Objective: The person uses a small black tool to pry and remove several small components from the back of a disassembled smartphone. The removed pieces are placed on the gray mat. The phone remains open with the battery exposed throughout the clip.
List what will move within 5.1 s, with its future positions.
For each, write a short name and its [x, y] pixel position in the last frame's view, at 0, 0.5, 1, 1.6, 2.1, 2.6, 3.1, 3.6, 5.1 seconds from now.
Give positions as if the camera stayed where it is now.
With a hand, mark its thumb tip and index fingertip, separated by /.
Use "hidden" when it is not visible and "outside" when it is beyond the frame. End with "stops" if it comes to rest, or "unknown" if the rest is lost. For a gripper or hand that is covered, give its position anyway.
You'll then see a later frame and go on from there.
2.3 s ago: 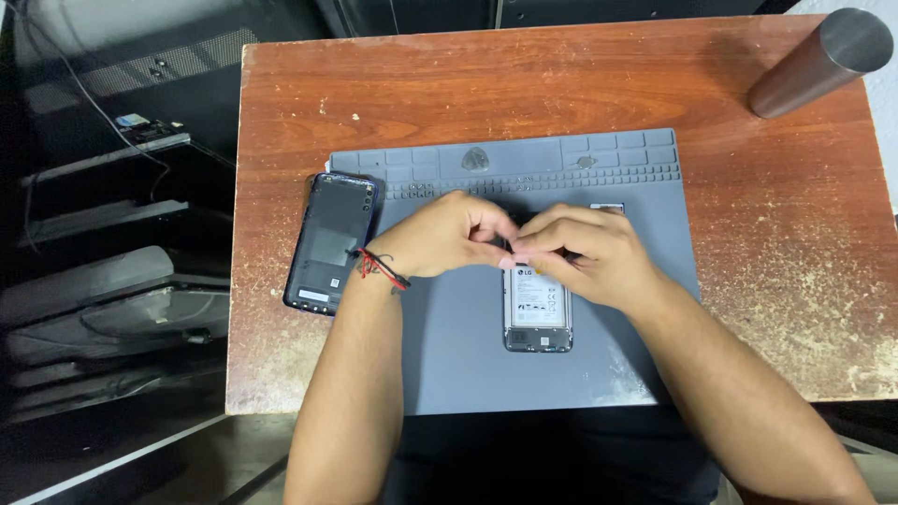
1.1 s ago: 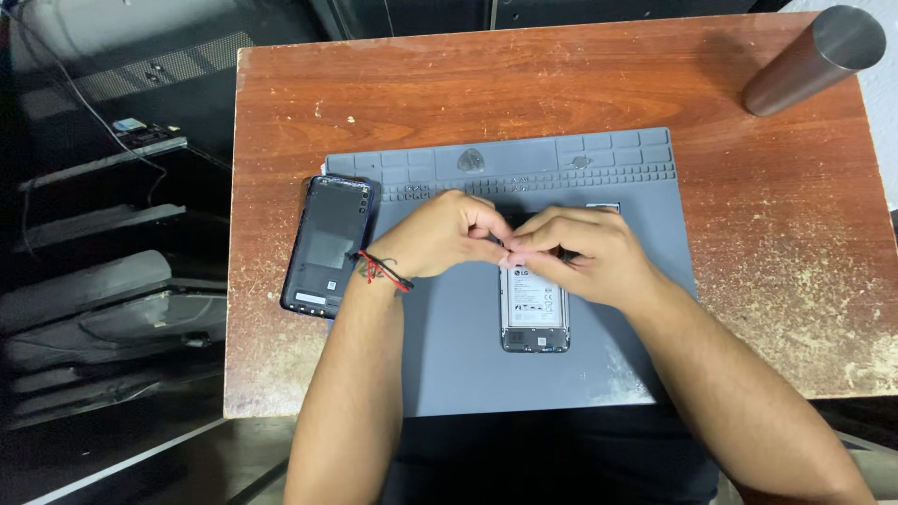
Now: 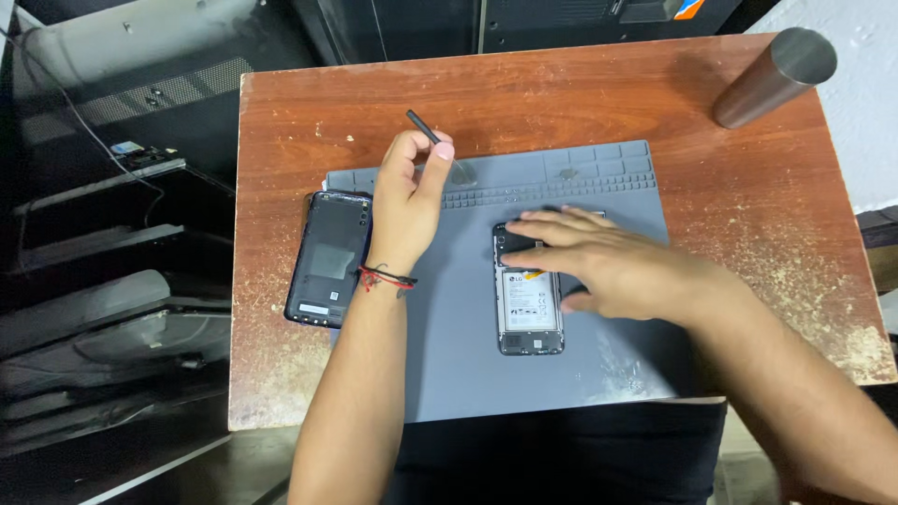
opened smartphone with exposed battery: [528, 289] [519, 294] [519, 291] [525, 291] [516, 282] [496, 273] stops
small black precision screwdriver: [432, 137] [442, 148] [447, 148] [458, 150] [462, 152] [463, 151] [481, 184] [488, 198] [487, 202]
left hand: [446, 145]/[452, 146] [448, 153]/[455, 149] [452, 156]/[458, 152] [467, 162]/[469, 159] [469, 163]/[472, 161] [470, 165]/[476, 158] [480, 203]/[475, 204] [485, 238]/[478, 226] [493, 244]/[479, 229]
right hand: [567, 309]/[512, 264] [543, 338]/[501, 260] [515, 331]/[504, 257] [535, 337]/[528, 251] [514, 327]/[523, 248] [522, 219]/[533, 188] [525, 199]/[532, 205] [525, 191]/[534, 197] [539, 244]/[548, 249]

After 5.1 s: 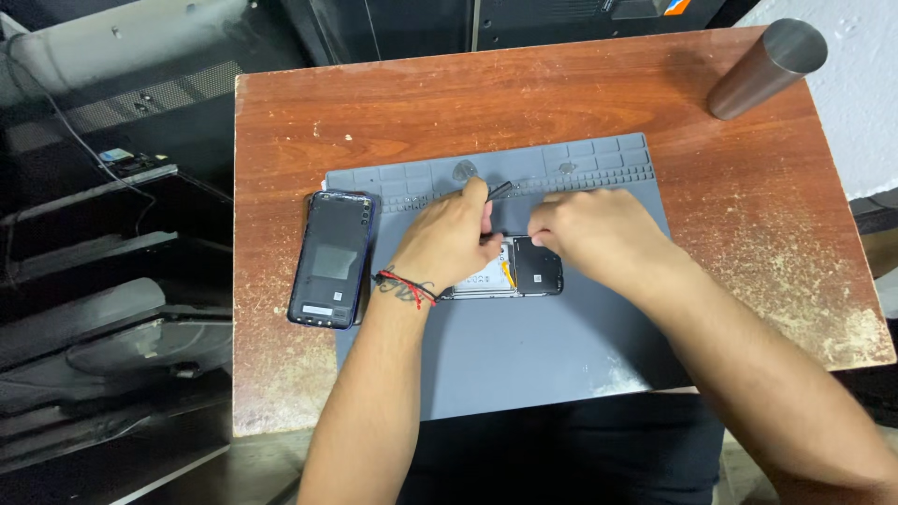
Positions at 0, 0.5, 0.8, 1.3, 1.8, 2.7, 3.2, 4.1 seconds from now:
small black precision screwdriver: [490, 196] [489, 195] [503, 192] [554, 211] [550, 214] stops
left hand: [496, 239]/[482, 224] [495, 240]/[483, 223] [499, 210]/[494, 213] [554, 227]/[549, 226] [542, 227]/[538, 227] [533, 229]/[537, 233] [548, 235]/[538, 220] [551, 237]/[545, 226]
right hand: [542, 238]/[551, 243] [540, 229]/[546, 234] [549, 204]/[539, 195] [552, 214]/[547, 206] [550, 209]/[547, 205] [554, 208]/[551, 202] [547, 212]/[558, 212] [547, 215]/[556, 217]

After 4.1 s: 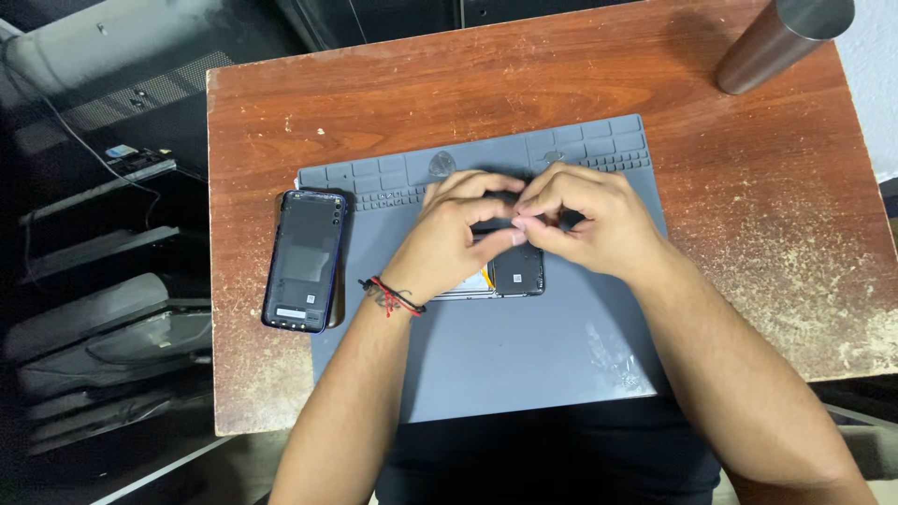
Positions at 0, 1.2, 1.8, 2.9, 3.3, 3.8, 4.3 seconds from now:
small black precision screwdriver: [516, 216] [516, 218] [518, 218] [416, 147] [409, 142] [407, 142] [459, 193]
left hand: [525, 237]/[520, 224] [521, 231]/[517, 219] [524, 228]/[515, 219] [425, 151]/[431, 130] [419, 148]/[425, 127] [414, 147]/[423, 126] [480, 185]/[482, 189]
right hand: [515, 215]/[524, 218] [516, 218]/[525, 219] [516, 217]/[527, 223] [517, 188]/[513, 175] [502, 180]/[511, 181] [493, 176]/[508, 164] [528, 196]/[534, 191]

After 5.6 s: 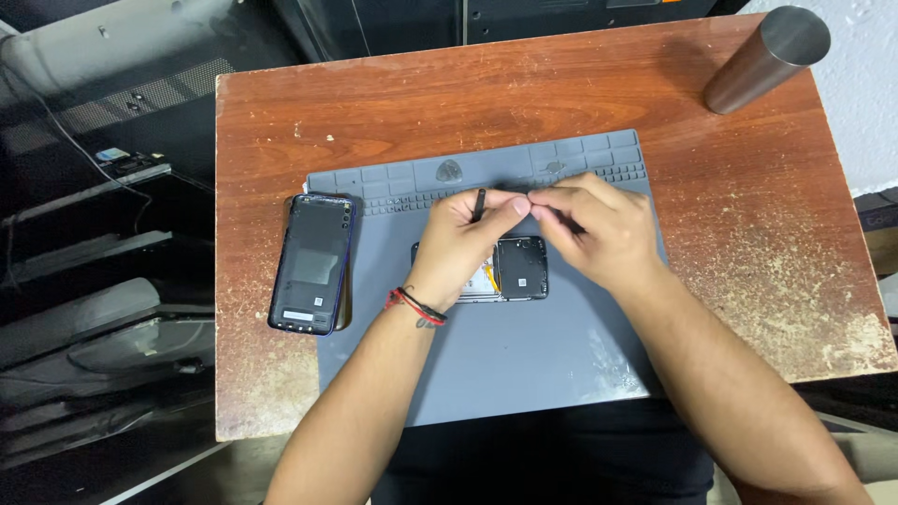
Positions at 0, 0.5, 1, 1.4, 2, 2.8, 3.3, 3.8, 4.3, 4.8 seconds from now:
small black precision screwdriver: [478, 209] [483, 212] [488, 214] [478, 209] [463, 198] [466, 200] [509, 194] [551, 229] stops
left hand: [526, 206]/[530, 202] [525, 209]/[525, 207] [524, 212]/[527, 214] [522, 201]/[522, 202] [503, 187]/[501, 188] [507, 191]/[505, 192] [503, 199]/[525, 195] [552, 239]/[554, 231] [546, 239]/[556, 233] [546, 238]/[562, 234]
right hand: [539, 200]/[536, 201] [544, 201]/[537, 204] [542, 205]/[542, 209] [545, 206]/[551, 208] [546, 252]/[562, 256] [553, 255]/[551, 259] [560, 225]/[559, 199] [555, 227]/[558, 219] stops

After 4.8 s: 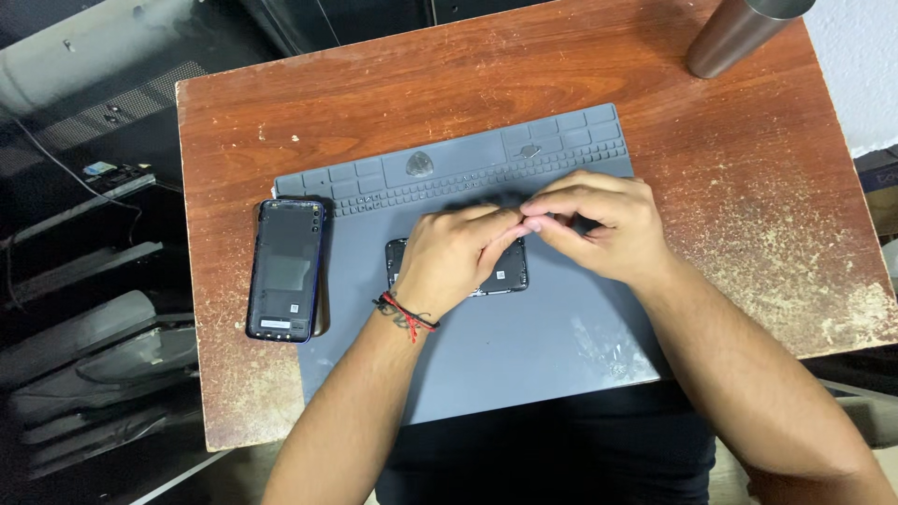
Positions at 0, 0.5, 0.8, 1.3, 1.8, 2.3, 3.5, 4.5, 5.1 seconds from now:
small black precision screwdriver: [523, 220] [520, 222] [523, 226] [520, 223] [521, 224] [520, 224] [522, 230] [412, 154] [396, 147]
left hand: [515, 228]/[532, 222] [526, 238]/[529, 210] [530, 236]/[519, 227] [531, 229]/[519, 226] [527, 237]/[521, 215] [529, 240]/[518, 222] [527, 242]/[523, 233] [425, 159]/[424, 157] [395, 156]/[410, 141]
right hand: [526, 214]/[526, 212] [524, 220]/[531, 221] [518, 228]/[525, 224] [516, 227]/[522, 221] [517, 230]/[526, 222] [522, 226]/[525, 224] [525, 231]/[531, 235] [498, 290]/[478, 217] [502, 202]/[499, 197]

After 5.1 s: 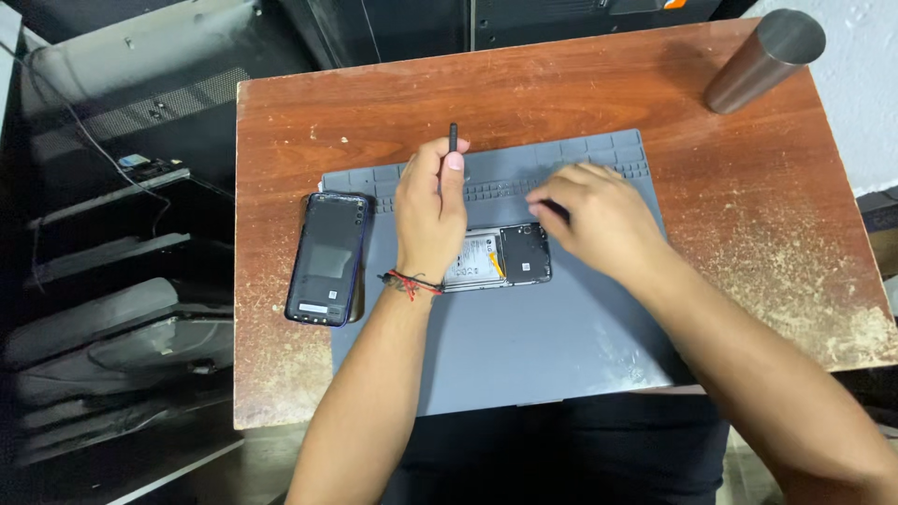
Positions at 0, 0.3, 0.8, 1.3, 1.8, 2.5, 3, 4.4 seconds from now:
small black precision screwdriver: [453, 147] [454, 152] [458, 152] [487, 193] [491, 200] [493, 204] [485, 195] [484, 194]
left hand: [453, 155]/[466, 143] [453, 157]/[467, 146] [459, 155]/[471, 149] [513, 187]/[505, 191] [528, 200]/[526, 203] [530, 210]/[530, 210] [515, 185]/[520, 202] [509, 187]/[517, 207]
right hand: [538, 209]/[535, 203] [515, 191]/[525, 196] [514, 183]/[518, 187] [538, 201]/[545, 196] [542, 195]/[538, 194] [542, 204]/[544, 204] [565, 245]/[574, 247] [550, 266]/[552, 265]

